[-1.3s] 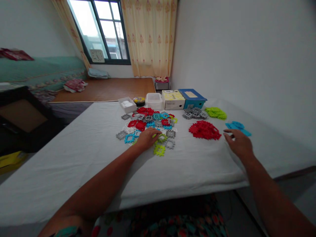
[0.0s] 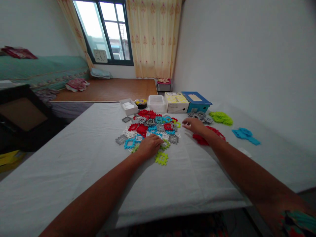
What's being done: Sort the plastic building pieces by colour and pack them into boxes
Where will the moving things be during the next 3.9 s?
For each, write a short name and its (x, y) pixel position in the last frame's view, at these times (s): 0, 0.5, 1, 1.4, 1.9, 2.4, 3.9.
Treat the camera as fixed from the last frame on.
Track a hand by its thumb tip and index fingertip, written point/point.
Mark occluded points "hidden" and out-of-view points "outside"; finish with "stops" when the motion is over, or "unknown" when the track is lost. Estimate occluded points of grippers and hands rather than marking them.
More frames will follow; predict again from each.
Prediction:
grey square piece: (173, 140) (178, 140) (194, 116) hidden hidden hidden hidden
small white square piece: hidden hidden (179, 137) (181, 139) (226, 145) (242, 150) (242, 150)
right hand: (184, 127)/(183, 126) (182, 141)/(179, 136) (189, 118)/(189, 114) (180, 142)/(178, 138) (224, 143)/(220, 142) (181, 143)/(176, 140) (179, 140)/(178, 141)

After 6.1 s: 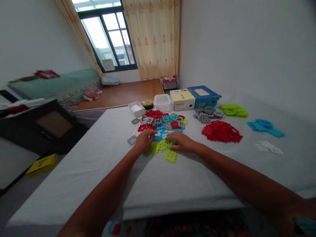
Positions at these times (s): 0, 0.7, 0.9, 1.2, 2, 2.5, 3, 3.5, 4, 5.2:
lime green square piece: (171, 141) (178, 135) (183, 127) (213, 104) (224, 110) (231, 117) hidden hidden hidden hidden
lime green square piece: hidden (173, 142) (173, 142) (173, 142) (173, 142) (173, 141) (221, 111) (235, 115) (232, 116) hidden
left hand: (153, 135)/(158, 133) (153, 140)/(158, 140) (152, 139)/(157, 140) (152, 139)/(157, 139) (154, 140)/(159, 141) (152, 140)/(158, 140) (153, 140)/(158, 140) (154, 140)/(158, 140) (151, 138)/(155, 138) (156, 142)/(158, 139)
right hand: (169, 148)/(164, 139) (184, 140)/(175, 131) (185, 134)/(180, 125) (211, 111)/(211, 102) (220, 113)/(220, 113) (174, 148)/(172, 140) (218, 117)/(218, 114) (232, 116)/(236, 116) (180, 136)/(177, 134) (172, 144)/(171, 135)

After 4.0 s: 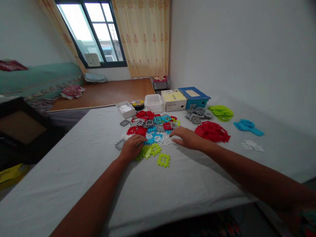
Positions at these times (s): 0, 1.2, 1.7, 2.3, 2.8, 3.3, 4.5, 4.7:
left hand: (142, 142)/(147, 142) (148, 146)/(150, 143) (147, 145)/(150, 143) (151, 148)/(152, 140) (152, 150)/(150, 141) (146, 143)/(147, 139) (147, 139)/(150, 136) (149, 143)/(151, 140)
right hand: (173, 138)/(170, 136) (165, 147)/(164, 137) (168, 137)/(166, 134) (167, 149)/(164, 139) (163, 151)/(160, 142) (164, 144)/(164, 137) (216, 125)/(215, 123) (167, 147)/(163, 139)

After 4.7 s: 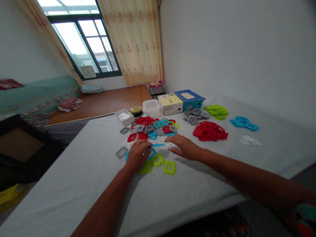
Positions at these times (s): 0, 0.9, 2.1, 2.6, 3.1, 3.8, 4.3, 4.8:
blue square piece: (157, 145) (249, 121) hidden hidden hidden hidden hidden hidden
grey square piece: hidden (173, 129) (174, 131) (175, 134) (197, 110) hidden hidden hidden
red square piece: (167, 130) (167, 130) (167, 130) (167, 130) (167, 130) (167, 130) (165, 134) (193, 119)
left hand: (150, 148)/(152, 144) (142, 144)/(147, 141) (143, 146)/(147, 144) (143, 145)/(147, 144) (144, 146)/(149, 145) stops
right hand: (169, 150)/(164, 143) (249, 118)/(250, 117) (172, 137)/(170, 131) (174, 138)/(171, 132) (193, 112)/(194, 108) (171, 136)/(169, 130) (171, 137)/(168, 130) (196, 124)/(192, 118)

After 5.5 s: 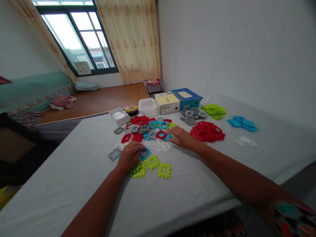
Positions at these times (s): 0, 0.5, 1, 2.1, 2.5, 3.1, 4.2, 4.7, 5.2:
red square piece: (161, 135) (163, 134) (200, 129) hidden hidden hidden hidden hidden hidden
blue square piece: (168, 137) (168, 137) (168, 137) (173, 131) (237, 119) hidden hidden hidden hidden
small white square piece: hidden hidden hidden hidden hidden hidden hidden (166, 144) (175, 147)
right hand: (169, 139)/(165, 133) (168, 139)/(163, 134) (196, 133)/(191, 125) (173, 136)/(170, 125) (233, 117)/(239, 113) (171, 140)/(167, 137) (218, 135)/(213, 132) (167, 154)/(163, 145) (176, 151)/(173, 149)

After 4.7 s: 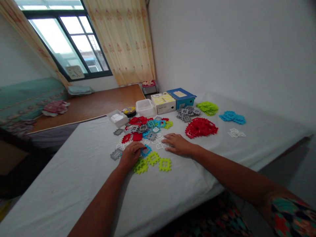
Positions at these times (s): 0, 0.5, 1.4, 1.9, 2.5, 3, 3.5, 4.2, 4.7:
small white square piece: (164, 142) (173, 144) (237, 129) hidden hidden hidden hidden hidden hidden
small white square piece: hidden hidden hidden (172, 142) (187, 137) (240, 126) hidden hidden hidden
small white square piece: hidden hidden hidden hidden hidden hidden (171, 142) (178, 140) (233, 126)
right hand: (166, 150)/(162, 142) (174, 147)/(172, 145) (236, 127)/(235, 125) (173, 150)/(171, 144) (186, 136)/(184, 136) (239, 124)/(237, 124) (172, 148)/(168, 142) (177, 136)/(175, 138) (235, 124)/(234, 123)

